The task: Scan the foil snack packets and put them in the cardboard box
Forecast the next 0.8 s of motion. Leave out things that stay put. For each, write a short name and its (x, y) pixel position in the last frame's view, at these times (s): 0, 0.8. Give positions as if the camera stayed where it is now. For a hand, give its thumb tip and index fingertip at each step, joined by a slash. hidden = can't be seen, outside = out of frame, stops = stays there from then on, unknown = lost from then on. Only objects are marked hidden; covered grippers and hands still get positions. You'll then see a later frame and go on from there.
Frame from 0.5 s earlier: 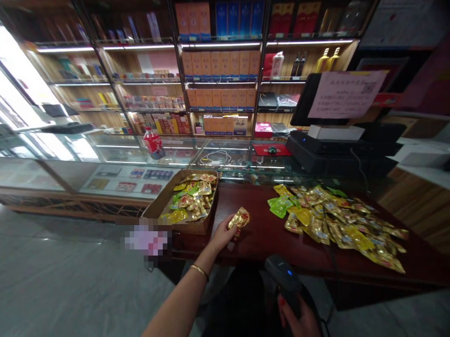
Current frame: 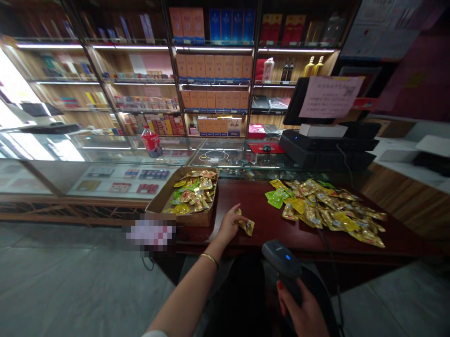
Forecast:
black handheld barcode scanner: (283, 263) (276, 253)
left hand: (238, 223)/(247, 222) (243, 220)/(238, 210)
right hand: (279, 284)/(280, 297) (277, 265)/(276, 272)

